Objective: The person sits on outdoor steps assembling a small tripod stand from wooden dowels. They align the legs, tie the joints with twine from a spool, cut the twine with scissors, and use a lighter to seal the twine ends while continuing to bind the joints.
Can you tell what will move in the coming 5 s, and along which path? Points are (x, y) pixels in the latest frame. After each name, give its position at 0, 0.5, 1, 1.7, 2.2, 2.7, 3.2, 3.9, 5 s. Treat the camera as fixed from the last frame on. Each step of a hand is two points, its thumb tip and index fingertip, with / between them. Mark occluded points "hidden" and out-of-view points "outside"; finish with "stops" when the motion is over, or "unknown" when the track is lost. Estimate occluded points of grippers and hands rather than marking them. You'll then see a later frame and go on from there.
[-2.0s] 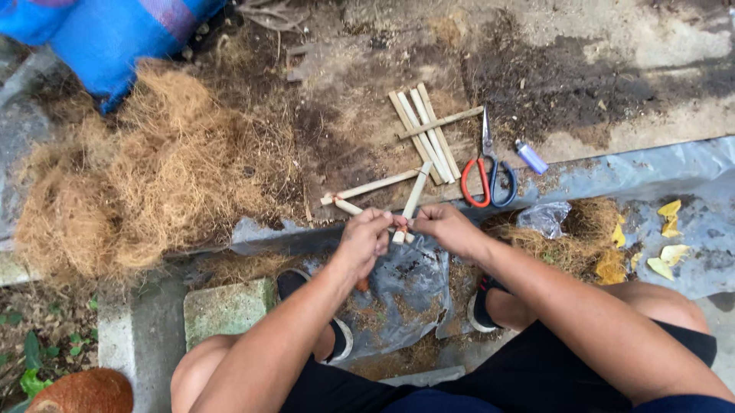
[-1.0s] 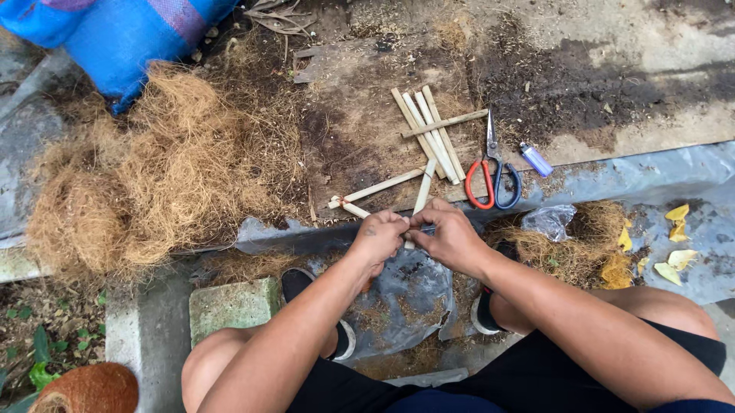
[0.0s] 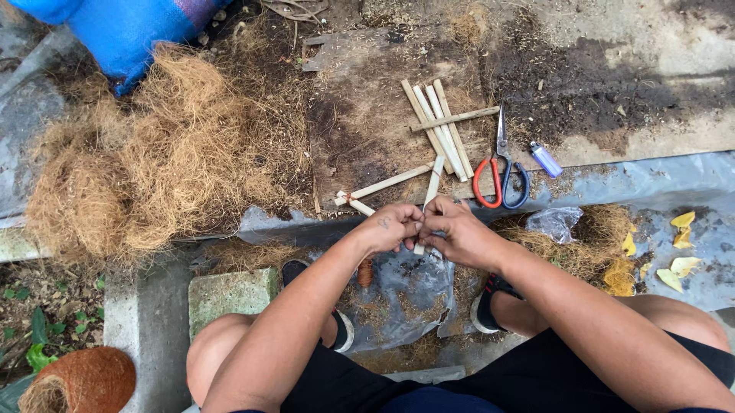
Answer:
left hand: (424, 226)/(426, 227) (417, 227)/(413, 229) (410, 240)/(407, 235) (406, 231)/(407, 222) (416, 226)/(412, 219) (415, 213)/(410, 217) (410, 215)/(410, 213) (409, 219)/(410, 214) (403, 234)/(408, 226)
right hand: (427, 245)/(424, 239) (424, 228)/(425, 225) (422, 231)/(422, 226) (419, 224)/(422, 225) (422, 213)/(424, 215) (419, 212)/(421, 214) (420, 209)/(418, 206) (415, 226)/(417, 226) (417, 231)/(408, 214)

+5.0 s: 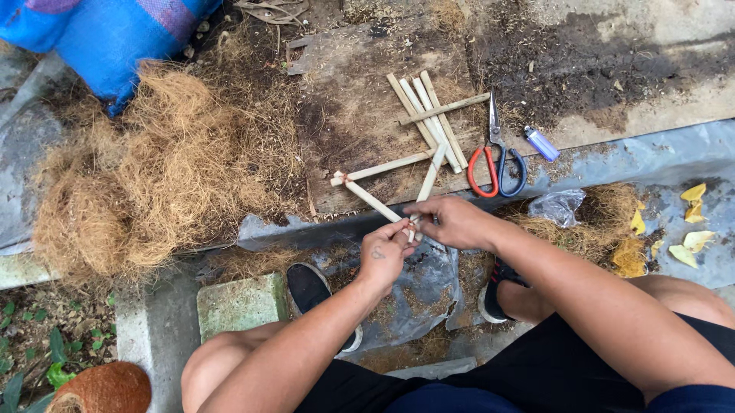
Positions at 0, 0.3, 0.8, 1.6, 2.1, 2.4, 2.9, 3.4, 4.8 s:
twine-tied wooden dowel frame: (397, 188) (396, 187) (395, 185) (381, 180) (392, 204) (347, 240) (349, 152) (390, 182) (392, 199)
left hand: (405, 230)/(410, 221) (408, 224)/(412, 221) (397, 213)/(397, 222) (404, 218)/(405, 224) (359, 196)/(366, 207) (318, 193)/(325, 208) (347, 186)/(352, 189) (365, 191)/(369, 199) (404, 217)/(399, 221)
right hand: (418, 226)/(408, 209) (413, 228)/(407, 216) (417, 220)/(415, 215) (418, 225)/(420, 224) (441, 175)/(435, 173) (448, 169)/(445, 168) (425, 208)/(418, 180) outside (430, 213)/(438, 182)

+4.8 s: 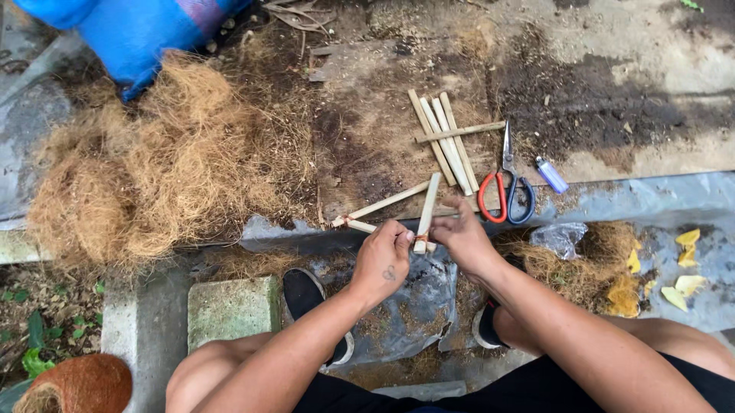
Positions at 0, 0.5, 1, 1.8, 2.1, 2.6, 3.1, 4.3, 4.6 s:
twine-tied wooden dowel frame: (397, 213) (399, 212) (389, 206) (370, 195) (378, 203) (382, 201) (394, 197) (319, 360) (328, 351)
left hand: (408, 232)/(402, 236) (406, 230)/(399, 234) (393, 213)/(397, 222) (387, 211)/(389, 217) (395, 217)/(395, 227) (404, 217)/(402, 228) (402, 199)/(408, 205) (365, 299)/(363, 292) (358, 283)/(359, 280)
right hand: (432, 230)/(443, 201) (424, 230)/(430, 235) (418, 232)/(426, 243) (409, 217)/(415, 224) (411, 226)/(417, 222) (408, 233)/(411, 223) (420, 220)/(422, 215) (384, 314)/(383, 308) (386, 315)/(380, 312)

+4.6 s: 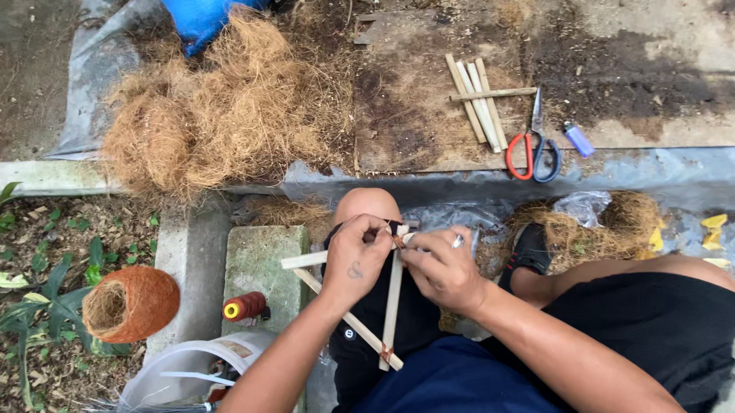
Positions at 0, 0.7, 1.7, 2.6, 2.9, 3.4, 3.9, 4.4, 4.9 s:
twine-tied wooden dowel frame: (354, 289) (346, 304) (346, 304) (349, 304) stops
left hand: (385, 232)/(385, 230) (377, 244)/(381, 244) (378, 257)/(376, 234) (385, 254)/(386, 254) (396, 263)/(394, 259) (387, 269)/(394, 267) (386, 272)/(387, 270) (381, 274)/(387, 272) (388, 277)/(395, 270)
right hand: (410, 261)/(405, 255) (405, 265)/(393, 259) (392, 253)/(397, 244) (399, 251)/(401, 254) (401, 252)/(403, 254) (402, 255)/(400, 253) (403, 238)/(400, 239) (399, 233)/(397, 233) (420, 181)/(420, 201)

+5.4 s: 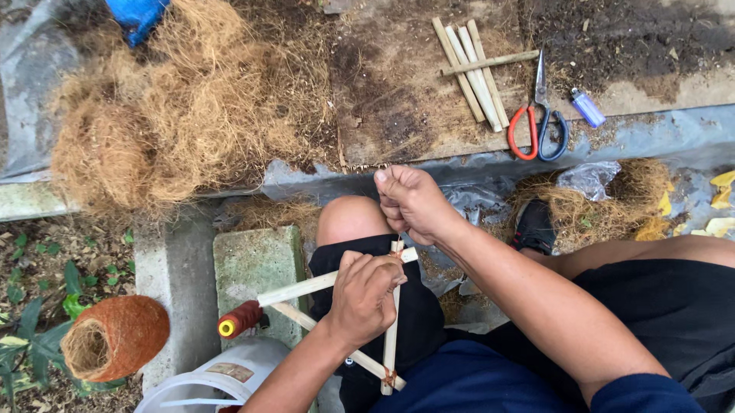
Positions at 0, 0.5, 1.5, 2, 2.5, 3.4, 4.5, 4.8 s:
left hand: (387, 282)/(397, 278) (398, 268)/(392, 268) (392, 251)/(401, 218) (387, 264)/(396, 233) (386, 264)/(390, 233) (386, 260)/(385, 250) (389, 262)/(389, 252) (389, 263)/(388, 256)
right hand: (380, 175)/(390, 193) (402, 180)/(412, 183) (410, 270)/(403, 270) (405, 255)/(401, 250) (400, 248)/(403, 239) (399, 250)/(401, 251) (409, 227)/(402, 221) (418, 219)/(409, 211)

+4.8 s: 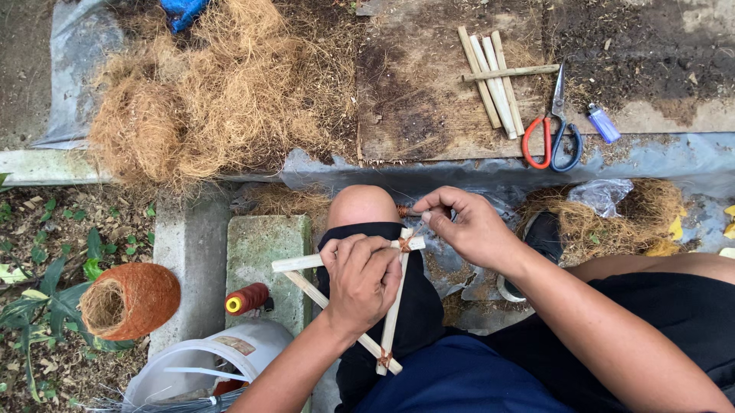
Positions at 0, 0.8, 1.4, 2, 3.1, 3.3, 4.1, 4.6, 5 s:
twine-tied wooden dowel frame: (355, 293) (351, 292) (351, 294) (351, 287) (388, 182) (383, 146) (379, 92) (395, 122) (407, 126)
red and blue handled scissors: (555, 119) (555, 119) (555, 119) (555, 119) (528, 122) (531, 121) (417, 191) (416, 170) (424, 166)
left hand: (396, 256)/(395, 249) (388, 255)/(388, 251) (387, 251)/(386, 248) (376, 240)/(372, 227) (421, 148)/(438, 98) (403, 130)/(419, 61) (381, 68)/(379, 26) (377, 86)/(387, 54) (383, 89)/(399, 64)
right hand: (428, 218)/(419, 210) (423, 215)/(423, 211) (414, 241)/(441, 248) (411, 234)/(441, 246) (512, 144)/(540, 127) (515, 145)/(532, 144) (439, 205)/(389, 221) (415, 191)/(385, 190) (423, 188)/(395, 186)

